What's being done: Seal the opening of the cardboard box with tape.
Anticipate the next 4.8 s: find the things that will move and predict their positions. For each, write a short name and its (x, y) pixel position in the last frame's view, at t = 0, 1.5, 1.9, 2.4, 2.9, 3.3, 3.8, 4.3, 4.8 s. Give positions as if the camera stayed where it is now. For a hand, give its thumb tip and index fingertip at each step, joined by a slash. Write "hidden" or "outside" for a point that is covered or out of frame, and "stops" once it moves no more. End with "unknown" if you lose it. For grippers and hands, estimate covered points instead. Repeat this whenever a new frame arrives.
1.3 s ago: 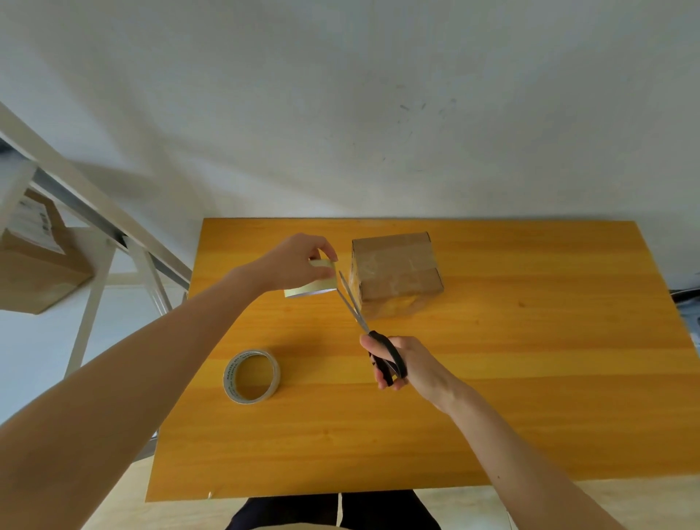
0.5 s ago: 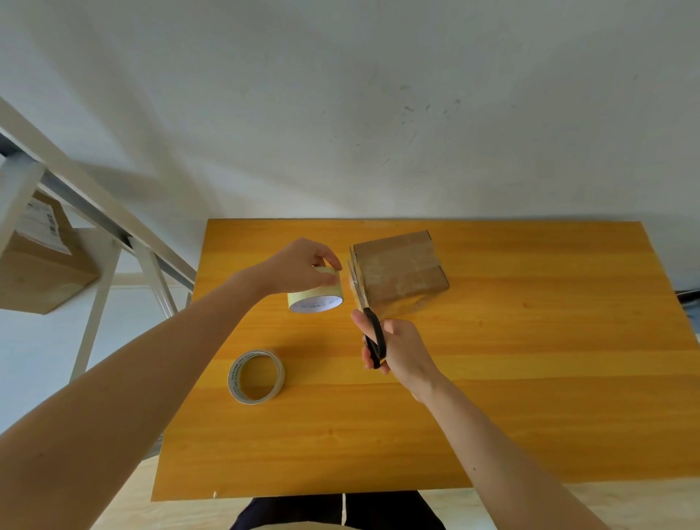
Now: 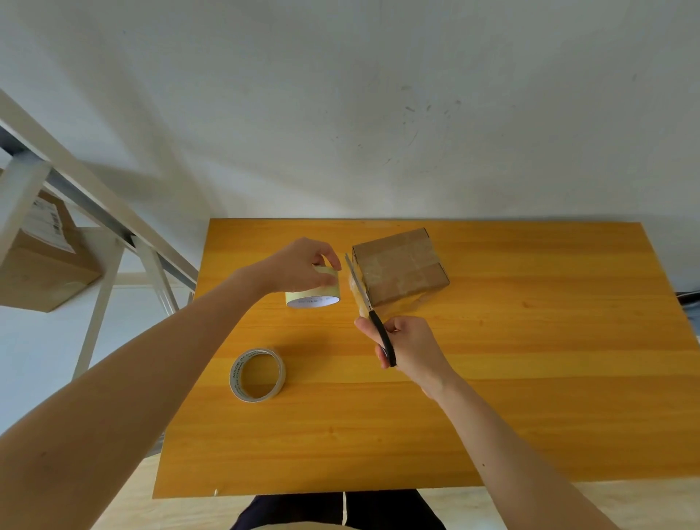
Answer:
small taped cardboard box: (399, 271) (399, 271) (399, 271) (401, 266) (380, 269) (402, 283) (406, 282) (474, 271) (569, 248)
yellowish clear tape roll: (313, 287) (279, 307) (278, 313) stops
black-handled scissors: (372, 314) (363, 372) (356, 371) (369, 370) stops
left hand: (338, 276)/(343, 270) (302, 324)/(301, 319) (311, 314)/(311, 280) (379, 311)/(362, 256) (383, 309)/(382, 233) (415, 312)/(419, 253) (374, 307)/(394, 271) (434, 284)/(468, 256) (540, 243)/(580, 222)
right hand: (357, 318)/(380, 349) (383, 405)/(390, 372) (369, 366)/(366, 359) (365, 300)/(364, 258) (406, 303)/(399, 260) (443, 338)/(420, 294) (438, 308)/(419, 270) (504, 308)/(486, 262) (592, 285)/(582, 239)

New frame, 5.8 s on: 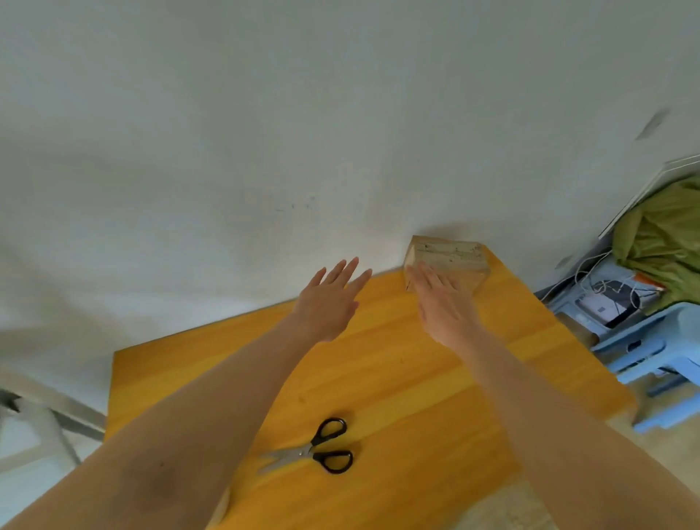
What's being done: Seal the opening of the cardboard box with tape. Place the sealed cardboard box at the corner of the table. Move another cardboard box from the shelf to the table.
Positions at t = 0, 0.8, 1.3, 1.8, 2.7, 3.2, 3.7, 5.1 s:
left hand: (357, 297)/(367, 263) outside unknown
right hand: (425, 296)/(410, 257) outside unknown

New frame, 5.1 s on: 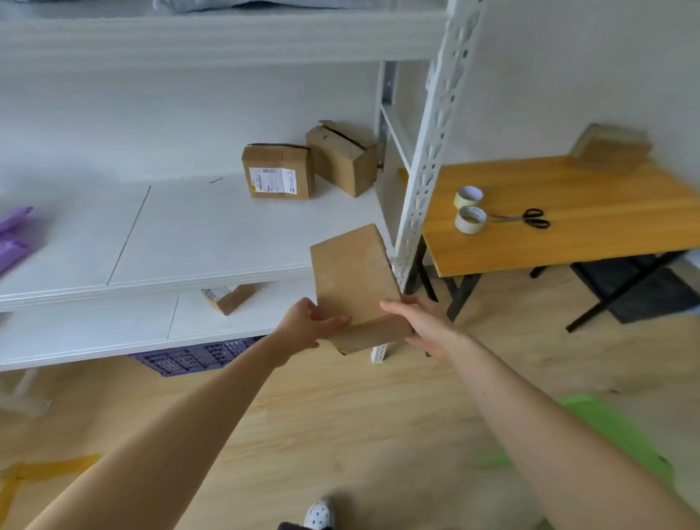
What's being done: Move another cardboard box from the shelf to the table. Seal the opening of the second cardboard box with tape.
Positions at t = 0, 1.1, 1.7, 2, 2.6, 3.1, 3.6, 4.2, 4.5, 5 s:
cardboard box with torn flaps: (358, 287) (528, 191) (538, 147) (545, 141) (538, 148) stops
yellowish clear tape roll: (468, 198) (468, 198) (468, 198) (468, 198) (468, 198) (468, 198) (468, 198) (469, 199) (472, 189) (490, 159)
left hand: (349, 316)/(324, 318) (515, 215)/(492, 214) (513, 162)/(496, 148) (518, 144)/(515, 118) (513, 157)/(513, 138) (513, 166)/(509, 145) (508, 172)/(508, 146) (477, 205)/(472, 209) (478, 192)/(475, 198) (492, 162)/(491, 165)
right hand: (376, 301)/(388, 300) (556, 197)/(557, 192) (556, 153)/(564, 141) (555, 151)/(556, 137) (546, 158)/(541, 146) (556, 168)/(535, 144) (550, 169)/(538, 136) (515, 190)/(508, 184) (500, 180)/(491, 175) (499, 156)/(493, 151)

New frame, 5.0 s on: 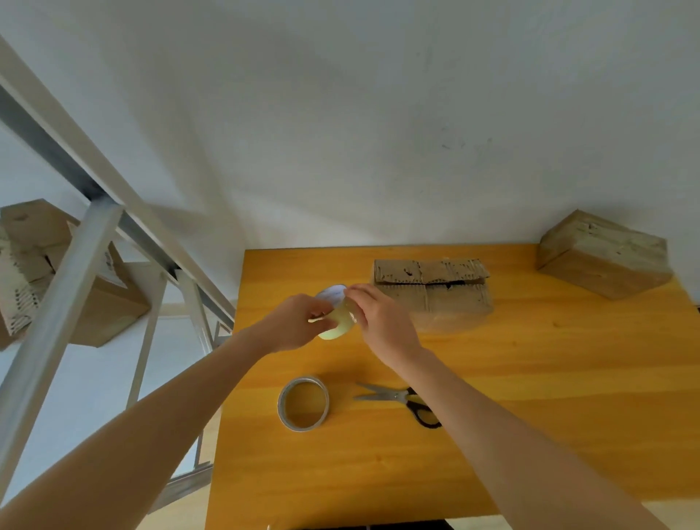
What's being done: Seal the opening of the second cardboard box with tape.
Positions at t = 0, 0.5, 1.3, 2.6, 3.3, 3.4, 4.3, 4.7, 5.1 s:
yellowish clear tape roll: (335, 313) (347, 305) (339, 311) (350, 279) (330, 289) (335, 287) (324, 287) (328, 291) (328, 296)
left hand: (334, 320)/(331, 328) (345, 294)/(337, 302) (342, 294)/(344, 299) (361, 262)/(345, 270) (350, 270)/(317, 274) (351, 267)/(321, 273) (357, 276)/(318, 268) (361, 280)/(323, 270) (358, 286)/(324, 277)
right hand: (355, 307)/(346, 292) (371, 279)/(371, 282) (366, 294)/(371, 296) (377, 271)/(377, 264) (433, 260)/(431, 256) (443, 261)/(442, 256) (496, 271)/(496, 269) (493, 275)/(495, 271) (492, 283)/(494, 277)

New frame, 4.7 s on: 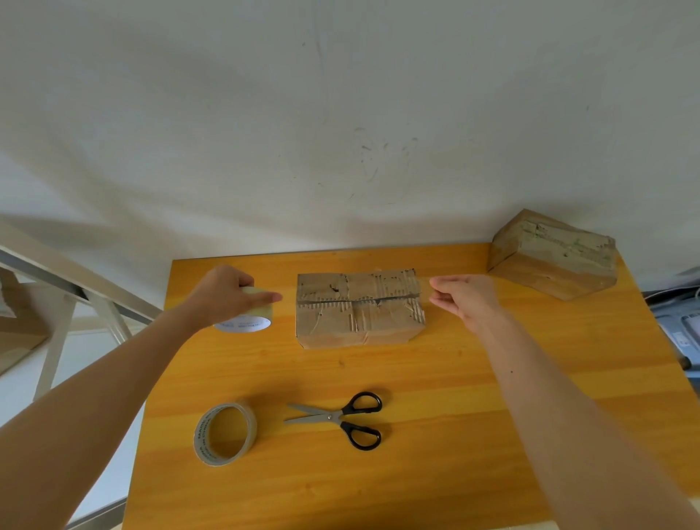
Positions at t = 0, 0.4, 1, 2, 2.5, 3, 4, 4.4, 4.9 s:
yellowish clear tape roll: (244, 311) (246, 316) (250, 316) (258, 329) (255, 329) (254, 328) (246, 329) stops
black-handled scissors: (338, 416) (338, 416) (338, 416) (338, 416) (338, 416) (338, 416) (329, 412) (308, 385) (300, 355)
left hand: (281, 299)/(233, 291) (280, 304)/(235, 299) (285, 304)/(241, 298) (289, 312)/(249, 319) (267, 318)/(268, 321) (271, 311)/(277, 309) (261, 314)/(277, 306) stops
right hand: (428, 287)/(431, 282) (428, 294)/(431, 287) (419, 297)/(417, 291) (389, 275)/(401, 259) (288, 341)/(287, 297) (292, 338)/(287, 298) (325, 433)/(348, 419) (282, 389)/(305, 406) (278, 361)/(300, 384)

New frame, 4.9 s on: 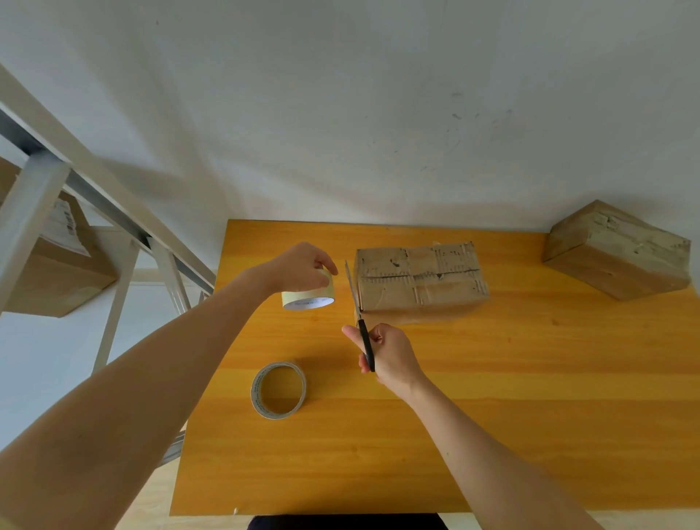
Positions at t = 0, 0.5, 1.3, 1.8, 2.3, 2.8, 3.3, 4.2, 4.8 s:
yellowish clear tape roll: (308, 290) (288, 297) (298, 292) (326, 287) (348, 268) (366, 264) (336, 261) (342, 263) (327, 249)
black-handled scissors: (362, 322) (362, 339) (360, 353) stops
left hand: (325, 277)/(339, 275) (306, 287)/(318, 283) (316, 279)/(328, 270) (350, 274)/(364, 260) (383, 252)/(345, 265) (382, 240)/(348, 246) (384, 248)/(357, 238) (384, 246)/(364, 236) (377, 248)/(361, 237)
right hand: (343, 325)/(362, 350) (348, 351)/(375, 360) (370, 355)/(372, 352) (362, 273)/(359, 275) (442, 242)/(438, 243) (476, 244)/(477, 243) (475, 239)/(470, 244) (478, 243)/(472, 250) (393, 280)/(401, 243)

